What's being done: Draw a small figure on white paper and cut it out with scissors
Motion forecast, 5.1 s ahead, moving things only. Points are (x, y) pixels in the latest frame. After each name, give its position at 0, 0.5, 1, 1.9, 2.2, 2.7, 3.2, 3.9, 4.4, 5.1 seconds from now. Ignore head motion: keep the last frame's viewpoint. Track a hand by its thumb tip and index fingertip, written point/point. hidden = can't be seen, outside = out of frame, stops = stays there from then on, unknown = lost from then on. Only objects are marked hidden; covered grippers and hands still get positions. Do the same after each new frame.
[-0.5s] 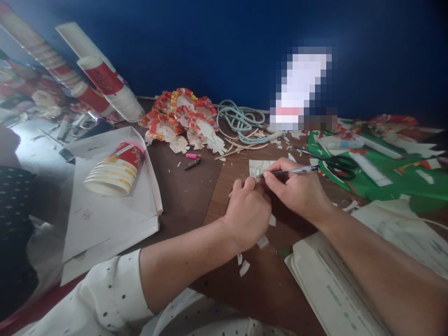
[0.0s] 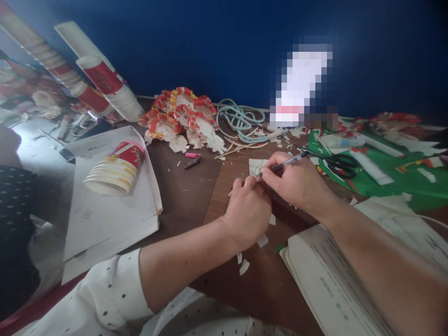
ballpoint pen: (281, 166) (283, 165) (301, 160) (292, 173) (291, 172) (298, 170) (297, 165) (293, 164) stops
white cut-out figure template: (258, 174) (258, 173) (266, 174) stops
left hand: (263, 203)/(260, 202) (263, 204)/(260, 203) (264, 200)/(266, 184) (264, 199)/(266, 183) (266, 193)/(268, 178) (264, 193)/(265, 180) (264, 192)/(265, 183) stops
right hand: (266, 170)/(266, 173) (266, 169)/(266, 172) (277, 159)/(277, 162) (271, 169)/(271, 164) (272, 169)/(271, 165) (274, 165)/(275, 162) (272, 163)/(273, 160) (270, 162)/(271, 160) (271, 162)/(272, 163) (270, 163)/(271, 165)

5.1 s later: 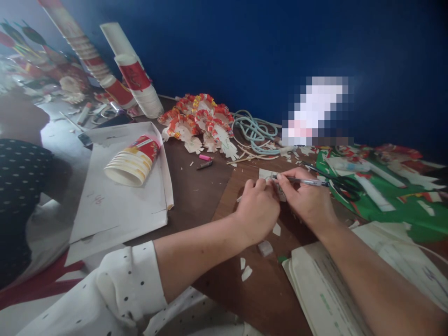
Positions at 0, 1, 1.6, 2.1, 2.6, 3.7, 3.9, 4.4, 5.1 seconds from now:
left hand: (272, 203)/(272, 195) (272, 204)/(271, 195) (271, 205)/(270, 200) (270, 208)/(268, 203) (271, 204)/(273, 190) (271, 208)/(267, 207) stops

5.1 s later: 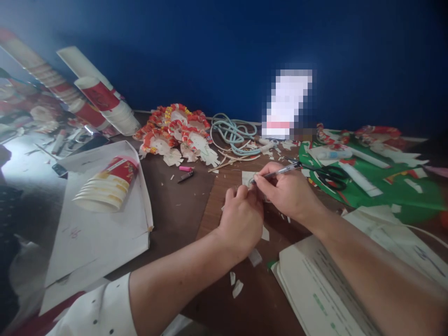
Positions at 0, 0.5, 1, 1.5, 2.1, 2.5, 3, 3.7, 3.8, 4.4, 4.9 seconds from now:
ballpoint pen: (275, 174) (274, 173) (272, 174) (266, 165) (279, 166) (272, 170) (267, 170) (285, 170) (282, 173) (280, 171) (278, 172)
left hand: (256, 210)/(254, 208) (263, 208)/(258, 210) (270, 210)/(259, 208) (269, 210)/(258, 206) (268, 210)/(258, 204) (266, 209)/(258, 210) (265, 209)/(258, 210) (266, 209)/(259, 193) (266, 209)/(259, 193) (267, 209)/(260, 192) (266, 209)/(260, 197)
right hand: (257, 176)/(259, 181) (256, 178)/(258, 182) (256, 178)/(257, 184) (252, 177)/(254, 184) (258, 172)/(260, 179) (255, 176)/(257, 182) (254, 177)/(255, 183) (261, 168)/(260, 166) (260, 171)/(259, 170) (259, 171)/(262, 175) (258, 172)/(262, 177)

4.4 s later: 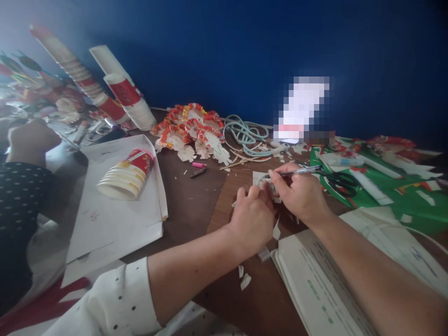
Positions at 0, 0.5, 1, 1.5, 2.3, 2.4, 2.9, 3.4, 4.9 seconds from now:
ballpoint pen: (292, 173) (290, 173) (288, 175) (286, 176) (288, 175) (287, 175) (285, 175) (281, 171) (288, 176)
white cut-out figure template: (267, 185) (263, 185) hidden hidden (264, 184) (263, 184) hidden hidden (279, 185)
left hand: (276, 209)/(269, 192) (276, 209)/(269, 197) (273, 210)/(269, 202) (271, 212)/(266, 212) (271, 210)/(266, 208) (271, 211)/(265, 209) (271, 211)/(266, 211) (268, 213)/(265, 215) (275, 208)/(272, 185)
right hand: (271, 172)/(273, 176) (270, 173)/(273, 178) (268, 174)/(271, 179) (266, 177)/(269, 182) (268, 176)/(270, 181) (267, 177)/(269, 182) (266, 178)/(267, 184) (263, 179)/(266, 186) (273, 177)/(280, 169)

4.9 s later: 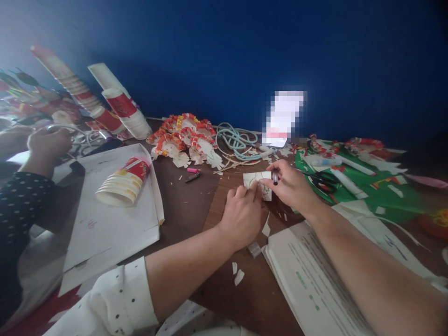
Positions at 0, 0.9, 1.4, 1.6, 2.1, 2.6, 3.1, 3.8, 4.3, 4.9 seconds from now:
small white paper square: (257, 182) (268, 158) (260, 148) stops
ballpoint pen: (275, 177) (293, 153) (290, 159) (282, 162) (275, 166) (292, 166) (299, 172) (274, 178) (279, 164) (310, 149)
white cut-out figure template: (261, 184) (276, 167) (285, 160) (271, 179) stops
left hand: (264, 207)/(261, 186) (257, 163)/(258, 162) (251, 153)/(254, 150) (250, 152)/(252, 149) (250, 153)/(253, 150) (249, 153)/(252, 149) (249, 153)/(252, 150) (249, 152)/(249, 150) (249, 153)/(252, 151) (250, 154)/(255, 151)
right hand: (262, 179)/(268, 171) (285, 163)/(285, 148) (290, 162)/(292, 151) (284, 165)/(283, 155) (275, 167)/(279, 159) (282, 161)/(280, 160) (283, 161)/(274, 157) (271, 180)/(262, 163) (281, 168)/(274, 162) (310, 150)/(305, 146)

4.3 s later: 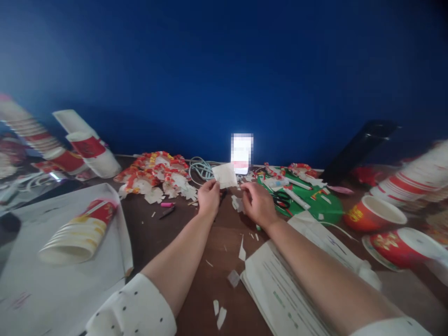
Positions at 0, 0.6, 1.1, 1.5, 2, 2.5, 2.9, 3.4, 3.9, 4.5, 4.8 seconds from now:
ballpoint pen: (244, 189) (262, 176) hidden hidden hidden hidden hidden hidden hidden hidden hidden
black-handled scissors: (279, 198) (279, 198) (279, 198) (279, 198) (277, 196) (271, 182) (256, 197) (253, 204) stops
left hand: (219, 182)/(221, 180) (220, 183)/(224, 180) (221, 183)/(224, 180) (223, 183)/(225, 180) (223, 183)/(225, 180) (223, 182)/(224, 179) (224, 182)/(223, 183) (226, 184)/(224, 185) (227, 187)/(227, 187) stops
right hand: (245, 193)/(240, 187) (262, 176)/(259, 174) (272, 188)/(269, 186) (285, 188)/(282, 185) (283, 200)/(276, 192) (269, 190)/(267, 178) (251, 202)/(253, 197) (249, 205)/(248, 203) stops

